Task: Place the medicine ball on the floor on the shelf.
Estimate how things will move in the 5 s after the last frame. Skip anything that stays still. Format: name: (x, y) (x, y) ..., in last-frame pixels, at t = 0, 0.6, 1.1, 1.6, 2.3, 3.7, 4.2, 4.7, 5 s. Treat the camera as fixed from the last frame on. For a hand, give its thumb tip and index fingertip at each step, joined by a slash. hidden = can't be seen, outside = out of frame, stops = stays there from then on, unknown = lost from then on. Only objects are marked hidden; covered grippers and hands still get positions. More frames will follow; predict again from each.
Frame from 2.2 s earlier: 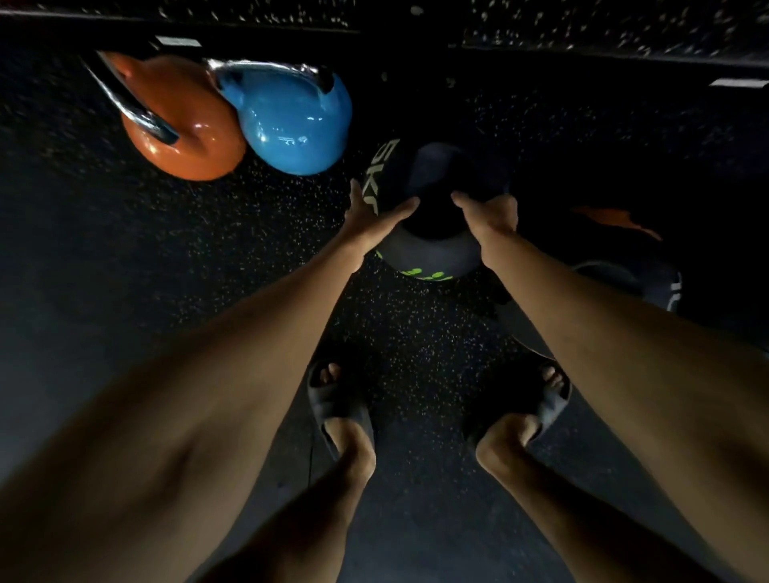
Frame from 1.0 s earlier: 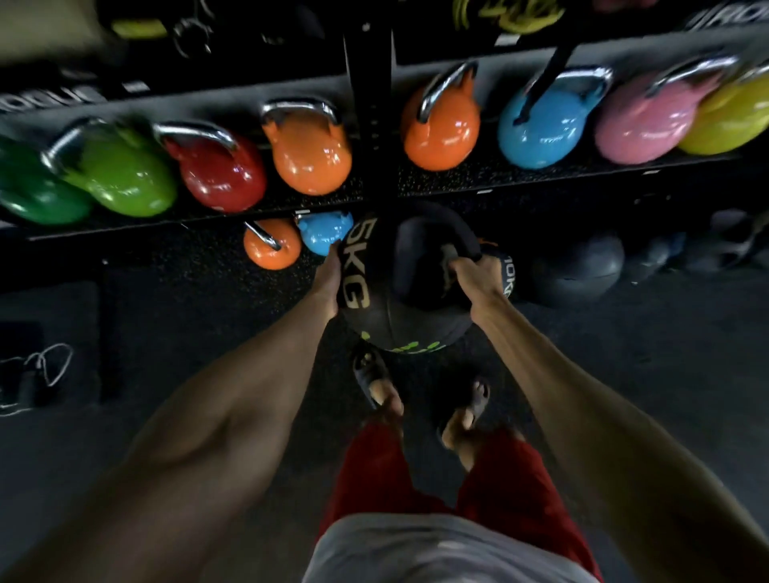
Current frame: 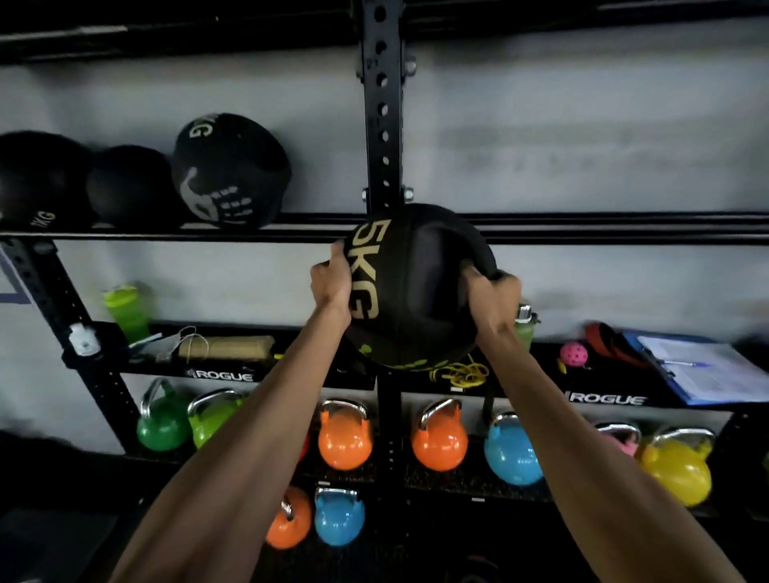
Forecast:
5 kg medicine ball with green handprint: (418, 287) (470, 166) (475, 162) (477, 167) (464, 173) stops
left hand: (341, 240)/(352, 260) (398, 130)/(407, 149) (420, 126)/(425, 132) (441, 130)/(438, 126) (472, 328)/(475, 319) outside outside outside outside
right hand: (464, 268)/(466, 281) (514, 153)/(515, 158) (515, 139)/(518, 148) (525, 135)/(523, 148) (509, 326)/(509, 318) outside outside outside outside

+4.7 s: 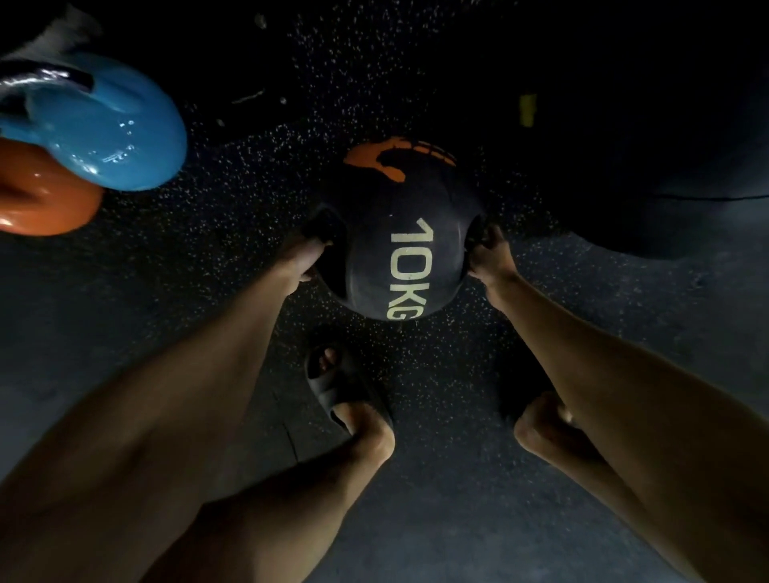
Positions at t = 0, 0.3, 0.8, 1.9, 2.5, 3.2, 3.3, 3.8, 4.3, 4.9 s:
10 kg medicine ball with orange handprint: (396, 228) (397, 224) (431, 247) hidden hidden hidden hidden hidden hidden hidden
left hand: (326, 242)/(324, 234) (326, 217)/(325, 208) (353, 230)/(365, 245) unknown
right hand: (466, 245)/(463, 234) (466, 228)/(455, 225) (507, 212)/(501, 225) unknown

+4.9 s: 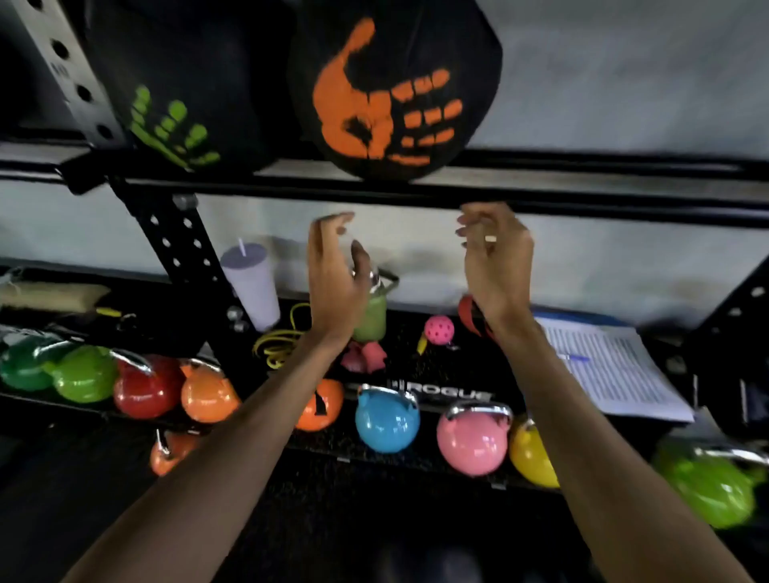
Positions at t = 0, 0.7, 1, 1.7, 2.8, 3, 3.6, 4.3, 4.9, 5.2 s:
large black stitched wall ball: (421, 563) (421, 563) (421, 563) (431, 562) outside outside (453, 565) outside hidden hidden
left hand: (354, 244)/(348, 218) (386, 561)/(387, 560) (407, 571)/(401, 569) (388, 535)/(384, 536) (379, 554)/(389, 569) (375, 553)/(383, 566) (396, 482)/(412, 497) (453, 526)/outside unknown
right hand: (480, 222)/(460, 213) (449, 575)/(445, 577) outside (487, 576)/(485, 576) outside outside outside/(535, 574) outside unknown

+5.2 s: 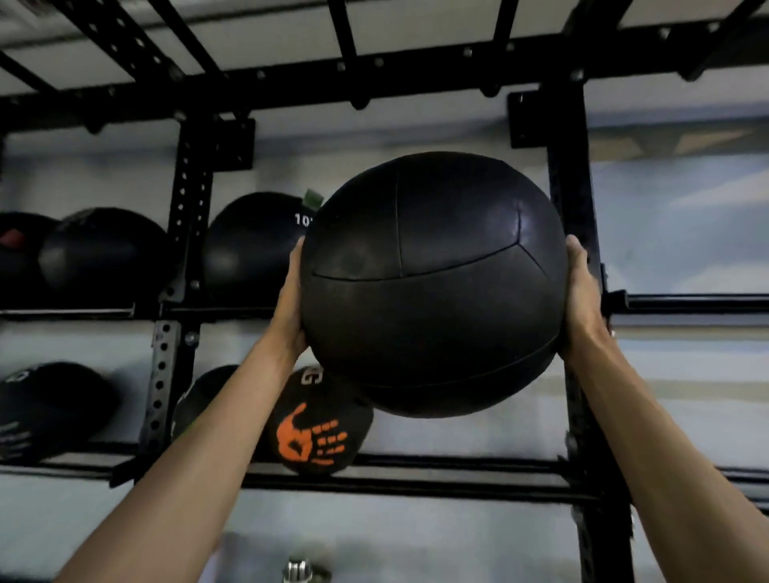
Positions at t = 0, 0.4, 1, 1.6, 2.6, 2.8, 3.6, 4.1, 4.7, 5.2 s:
large black stitched wall ball: (434, 284) (401, 236) (389, 234) (393, 241) (407, 293) stops
left hand: (316, 240)/(344, 251) (317, 197)/(336, 204) (298, 203)/(314, 207) (338, 192)/(338, 188) (383, 269)/(365, 248) (399, 362)/(396, 341) outside outside outside outside
right hand: (568, 237)/(533, 244) (503, 213)/(482, 216) (467, 194)/(463, 202) (456, 201)/(448, 206) (451, 287)/(456, 273) (464, 360)/(462, 350) outside outside outside outside

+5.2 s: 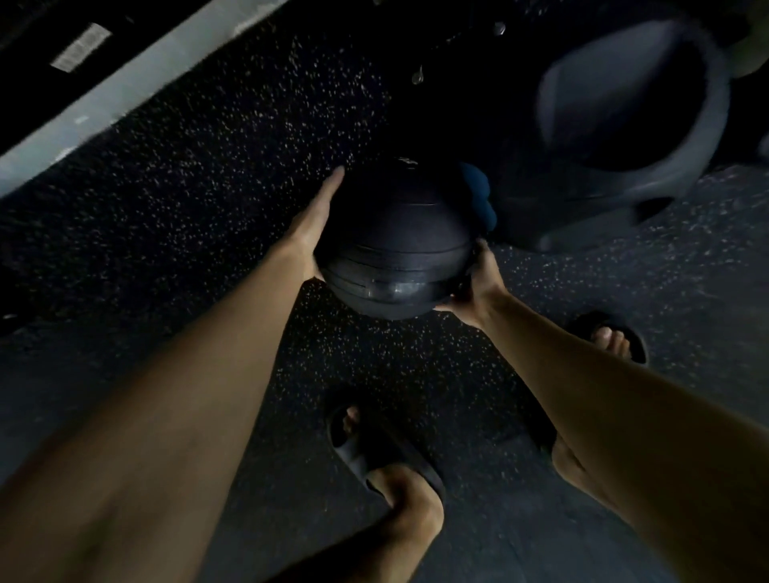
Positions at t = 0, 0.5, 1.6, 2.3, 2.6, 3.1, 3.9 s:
small black ribbed slam ball: (399, 238) (401, 314) hidden hidden hidden hidden hidden
left hand: (351, 166)/(338, 209) (304, 243)/(342, 295) unknown
right hand: (474, 233)/(435, 244) (521, 288)/(455, 295) unknown

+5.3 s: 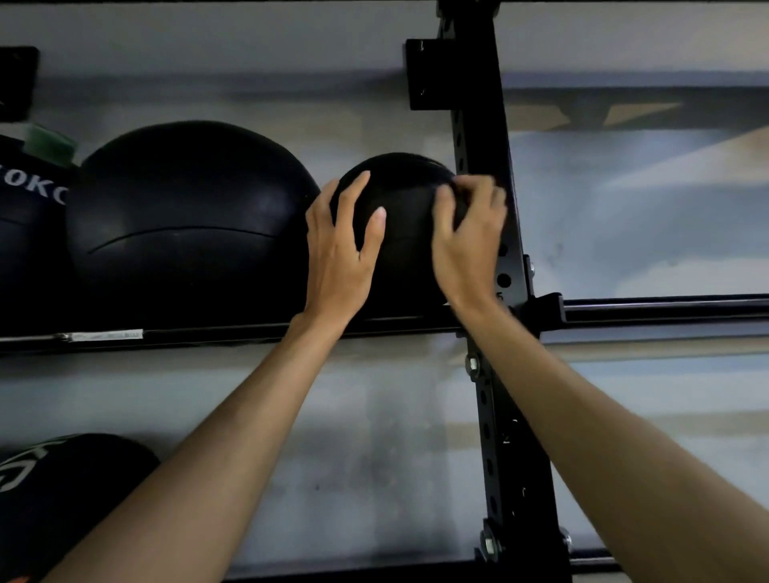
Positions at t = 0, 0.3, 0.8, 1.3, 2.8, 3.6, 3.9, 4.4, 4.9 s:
small black ribbed slam ball: (399, 232) (403, 246) (404, 263) hidden hidden hidden hidden hidden hidden
left hand: (378, 211)/(364, 179) (385, 216)/(376, 198) (381, 266)/(370, 231) outside unknown
right hand: (442, 199)/(451, 190) (416, 225)/(436, 191) (421, 278)/(435, 237) outside unknown

